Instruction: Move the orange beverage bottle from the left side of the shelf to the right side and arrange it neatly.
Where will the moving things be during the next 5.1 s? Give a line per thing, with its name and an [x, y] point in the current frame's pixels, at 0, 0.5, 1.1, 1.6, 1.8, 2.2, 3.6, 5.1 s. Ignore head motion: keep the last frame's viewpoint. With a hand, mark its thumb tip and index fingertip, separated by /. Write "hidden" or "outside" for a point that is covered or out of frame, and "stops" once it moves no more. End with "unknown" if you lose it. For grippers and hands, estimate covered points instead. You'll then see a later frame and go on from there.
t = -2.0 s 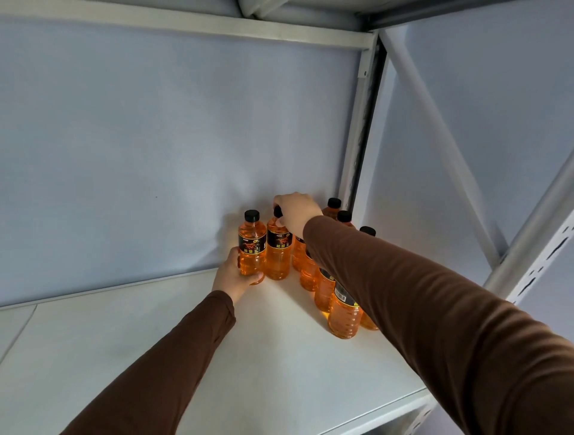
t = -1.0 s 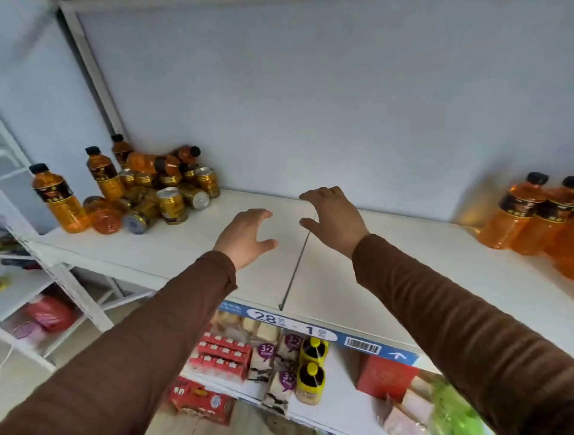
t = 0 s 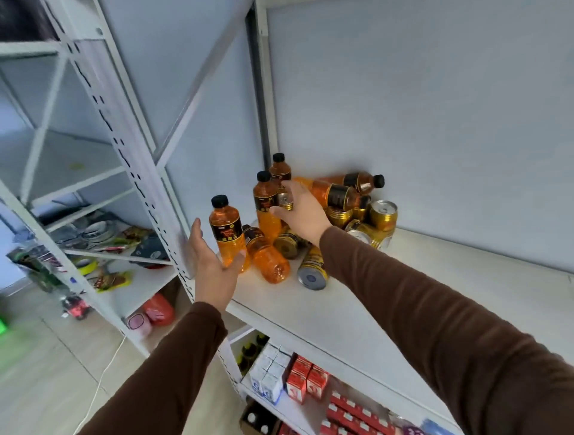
orange beverage bottle: [230, 235] [230, 234] [238, 216] [262, 217] [285, 219] [432, 272] outside outside
orange beverage bottle: [267, 205] [265, 205] [281, 179] [327, 192] [358, 202] [568, 286] outside hidden
left hand: [243, 251]/[200, 221] [242, 250]/[231, 233] [246, 237]/[243, 216] [274, 236]/[272, 213] [297, 241]/[297, 214] [447, 305]/[442, 263] outside outside
right hand: [273, 209]/[284, 182] [250, 201]/[268, 180] [268, 166]/[292, 151] [319, 174]/[352, 157] [350, 181]/[390, 163] [568, 257]/outside unknown

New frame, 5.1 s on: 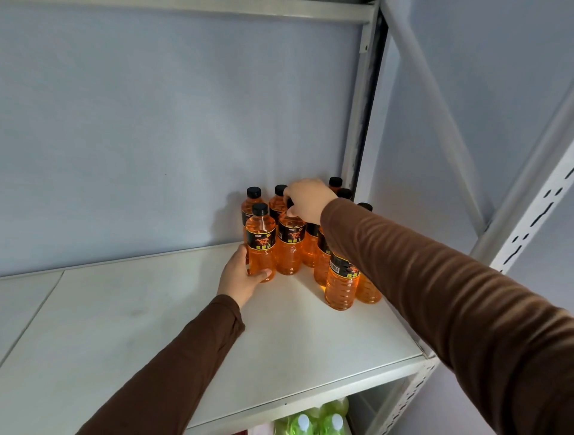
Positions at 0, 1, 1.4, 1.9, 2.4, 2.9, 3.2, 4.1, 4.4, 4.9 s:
orange beverage bottle: [260, 242] [256, 230] stops
orange beverage bottle: [290, 236] [290, 222] stops
orange beverage bottle: outside outside outside outside outside outside outside outside outside [113, 372]
orange beverage bottle: outside outside outside outside outside outside outside outside outside [188, 355]
left hand: [272, 268]/[255, 247] [44, 356]/[36, 315] outside outside outside outside outside outside outside [137, 392]/[133, 331]
right hand: [289, 209]/[292, 200] [84, 322]/[81, 288] outside outside outside outside outside outside outside [199, 297]/[219, 284]

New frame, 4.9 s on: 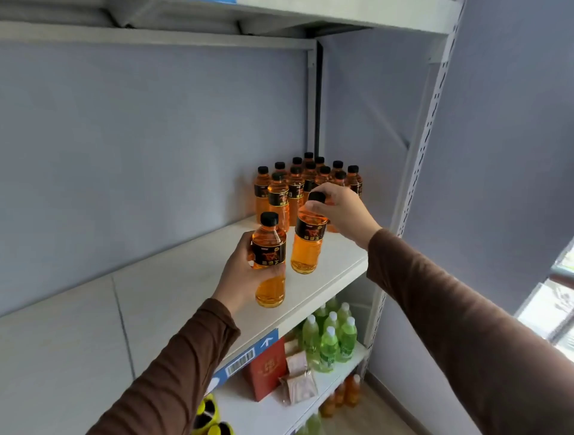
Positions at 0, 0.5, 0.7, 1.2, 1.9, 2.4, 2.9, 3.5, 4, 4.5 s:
orange beverage bottle: [268, 260] [292, 219] [293, 214] [299, 208] [294, 210] [294, 201] stops
orange beverage bottle: [309, 233] [320, 203] [313, 204] [312, 203] [311, 202] [312, 202] [309, 196] stops
left hand: [286, 265]/[269, 238] [306, 221]/[288, 205] [306, 216]/[289, 202] [309, 212]/[286, 201] [304, 230]/[285, 221] [301, 236]/[283, 225] [236, 280]/[210, 257] outside outside outside
right hand: [306, 202]/[309, 197] [315, 180]/[317, 174] [309, 183]/[310, 176] [310, 183]/[304, 174] [315, 182]/[304, 175] [314, 181]/[302, 168] [270, 238]/[258, 221] outside outside outside

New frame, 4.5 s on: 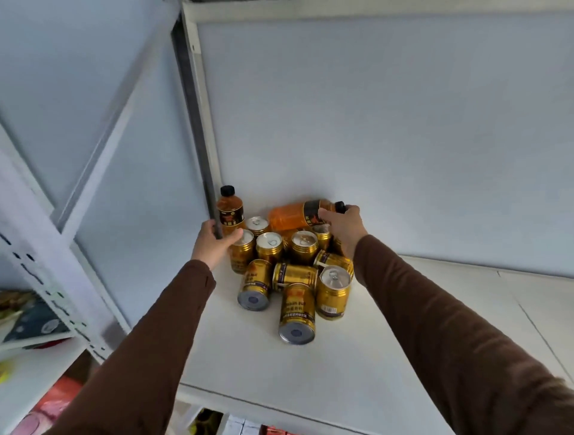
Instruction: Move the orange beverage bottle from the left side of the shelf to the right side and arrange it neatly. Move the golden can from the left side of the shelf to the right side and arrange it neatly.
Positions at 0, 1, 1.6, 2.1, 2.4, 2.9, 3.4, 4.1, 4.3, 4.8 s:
orange beverage bottle: [231, 213] [293, 177] outside outside outside outside outside outside outside outside
orange beverage bottle: [304, 214] [375, 184] outside outside outside outside outside outside outside outside
left hand: [243, 230]/[222, 223] [306, 189]/[294, 173] outside outside outside outside outside outside outside outside
right hand: [319, 210]/[340, 210] [411, 166]/[416, 169] outside unknown

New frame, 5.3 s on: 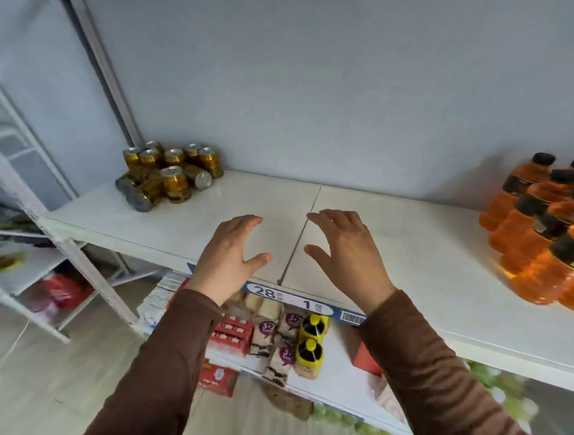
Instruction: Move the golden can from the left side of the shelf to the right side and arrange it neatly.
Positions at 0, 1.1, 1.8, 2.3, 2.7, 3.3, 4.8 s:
golden can: [145, 195] [136, 187] [134, 181] [212, 194] [316, 223] [420, 209] [435, 202]
golden can: [176, 184] [174, 185] [189, 193] [262, 214] [364, 245] [462, 218] [466, 206]
left hand: [268, 253]/[260, 217] [140, 178]/[138, 188] [152, 189]/[164, 181] [228, 211]/[236, 191] [326, 242]/[329, 214] [425, 227]/[423, 199] [440, 223]/[428, 198]
right hand: [308, 245]/[311, 214] [174, 181]/[172, 160] [176, 187]/[190, 174] [248, 206]/[271, 192] [354, 238]/[376, 219] [457, 211]/[478, 199] [477, 182]/[469, 176]

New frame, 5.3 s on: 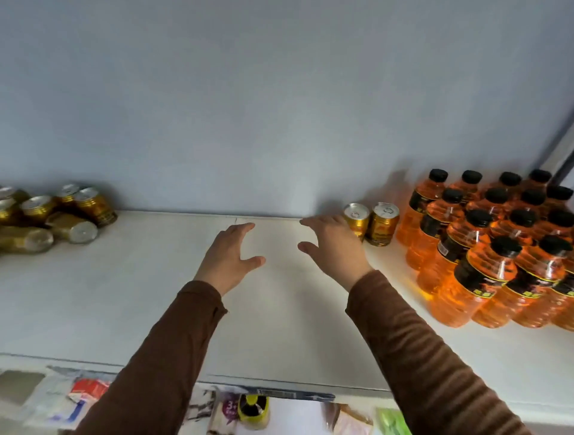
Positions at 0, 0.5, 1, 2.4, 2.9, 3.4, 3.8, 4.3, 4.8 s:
golden can: outside outside outside outside outside [82, 266] [192, 292] [270, 248] [292, 222]
golden can: [24, 239] [24, 239] [24, 239] [15, 251] [15, 251] [103, 278] [232, 312] [312, 247] [324, 223]
left hand: [263, 258]/[252, 224] [109, 288]/[103, 251] [16, 273]/[10, 245] outside outside [74, 293]/[89, 254] [194, 323]/[195, 279] [279, 266]/[271, 236] [301, 238]/[290, 218]
right hand: [301, 242]/[303, 219] [140, 277]/[152, 246] [40, 266]/[56, 237] outside/[12, 228] outside/[18, 225] [87, 278]/[119, 249] [217, 310]/[249, 277] [302, 244]/[322, 216] [318, 220]/[329, 199]

